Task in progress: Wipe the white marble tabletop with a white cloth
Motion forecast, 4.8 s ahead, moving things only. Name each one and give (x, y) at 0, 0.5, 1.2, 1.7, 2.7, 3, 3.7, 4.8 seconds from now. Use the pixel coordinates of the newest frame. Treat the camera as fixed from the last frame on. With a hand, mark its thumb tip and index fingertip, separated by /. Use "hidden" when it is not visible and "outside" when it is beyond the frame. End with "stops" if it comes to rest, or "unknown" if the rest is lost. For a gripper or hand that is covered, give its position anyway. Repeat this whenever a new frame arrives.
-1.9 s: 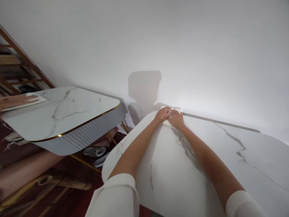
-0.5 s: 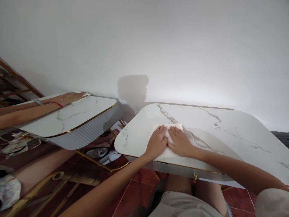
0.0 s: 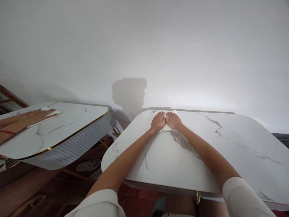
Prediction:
white cloth: (165, 120) (176, 114) (177, 139) (191, 164) (190, 116) (198, 115) (208, 146) (214, 122)
left hand: (164, 117)/(166, 113) (175, 111)/(177, 108) (175, 136)/(179, 128) (189, 158)/(190, 144) (190, 113)/(190, 109) (199, 113)/(199, 109) (209, 144)/(208, 133) (215, 120)/(215, 114)
right hand: (166, 118)/(167, 114) (177, 112)/(178, 108) (179, 138)/(179, 129) (195, 163)/(191, 147) (193, 114)/(190, 110) (201, 114)/(199, 109) (212, 145)/(208, 134) (217, 121)/(213, 115)

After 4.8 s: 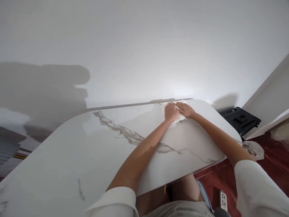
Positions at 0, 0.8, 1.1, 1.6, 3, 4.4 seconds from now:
white cloth: (176, 112) (179, 107) (182, 114) (190, 142) (183, 104) (222, 128)
left hand: (176, 109)/(176, 103) (180, 104)/(179, 99) (183, 112)/(181, 106) (190, 139)/(188, 127) (186, 101)/(185, 97) (228, 127)/(225, 119)
right hand: (178, 110)/(175, 104) (182, 105)/(180, 100) (185, 113)/(182, 107) (192, 140)/(188, 128) (186, 102)/(184, 98) (227, 127)/(222, 119)

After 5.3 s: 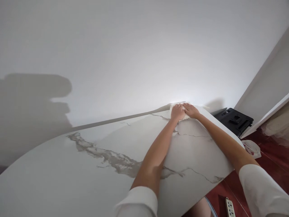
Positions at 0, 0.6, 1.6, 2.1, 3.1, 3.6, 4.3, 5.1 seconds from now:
white cloth: (181, 112) (127, 124) outside outside (91, 132) (91, 161) outside (102, 142)
left hand: (182, 110)/(183, 106) (124, 124)/(128, 117) outside outside (87, 130)/(96, 123) (80, 157)/(93, 144) outside/(76, 209) (93, 140)/(100, 130)
right hand: (183, 110)/(182, 105) (128, 123)/(127, 116) outside outside (88, 132)/(94, 122) (84, 162)/(91, 144) outside (97, 142)/(99, 131)

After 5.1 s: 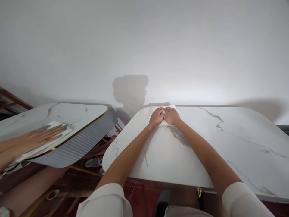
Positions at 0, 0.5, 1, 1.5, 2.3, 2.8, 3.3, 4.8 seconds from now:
white cloth: (165, 116) (172, 109) (176, 121) (164, 155) (181, 119) (184, 108) (185, 122) (188, 111)
left hand: (162, 113)/(165, 108) (171, 106)/(173, 103) (175, 118)/(178, 114) (164, 152)/(166, 139) (179, 116)/(183, 111) (182, 106)/(185, 104) (183, 119)/(186, 113) (189, 109)/(190, 106)
right hand: (164, 115)/(164, 109) (172, 108)/(173, 103) (176, 120)/(178, 113) (165, 157)/(166, 141) (184, 116)/(182, 112) (185, 107)/(185, 103) (186, 121)/(187, 113) (191, 110)/(189, 105)

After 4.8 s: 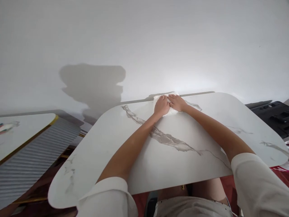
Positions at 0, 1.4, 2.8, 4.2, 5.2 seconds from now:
white cloth: (167, 104) (196, 159) (192, 101) (219, 123) (217, 102)
left hand: (167, 102)/(169, 98) (196, 156)/(195, 138) (192, 99)/(192, 94) (224, 122)/(220, 112) (221, 101)/(221, 95)
right hand: (170, 103)/(167, 97) (201, 159)/(194, 141) (195, 100)/(192, 94) (224, 122)/(218, 113) (221, 101)/(218, 96)

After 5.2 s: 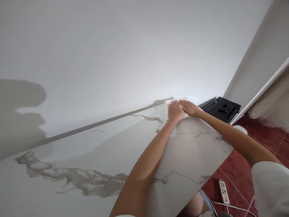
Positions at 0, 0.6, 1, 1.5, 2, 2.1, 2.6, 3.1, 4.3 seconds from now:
white cloth: (178, 109) (198, 146) (215, 135) (195, 110) (177, 107) (172, 108) (150, 113) (115, 125) (153, 153)
left hand: (181, 108)/(179, 101) (202, 144)/(199, 130) (219, 134)/(214, 123) (198, 108)/(195, 102) (179, 105)/(177, 99) (173, 106)/(170, 101) (149, 110)/(147, 107) (112, 122)/(111, 118) (149, 151)/(140, 144)
right hand: (181, 108)/(178, 102) (203, 143)/(196, 130) (219, 133)/(211, 123) (198, 108)/(192, 103) (180, 104)/(176, 100) (174, 106)/(170, 101) (151, 110)/(146, 107) (116, 121)/(112, 118) (156, 150)/(142, 144)

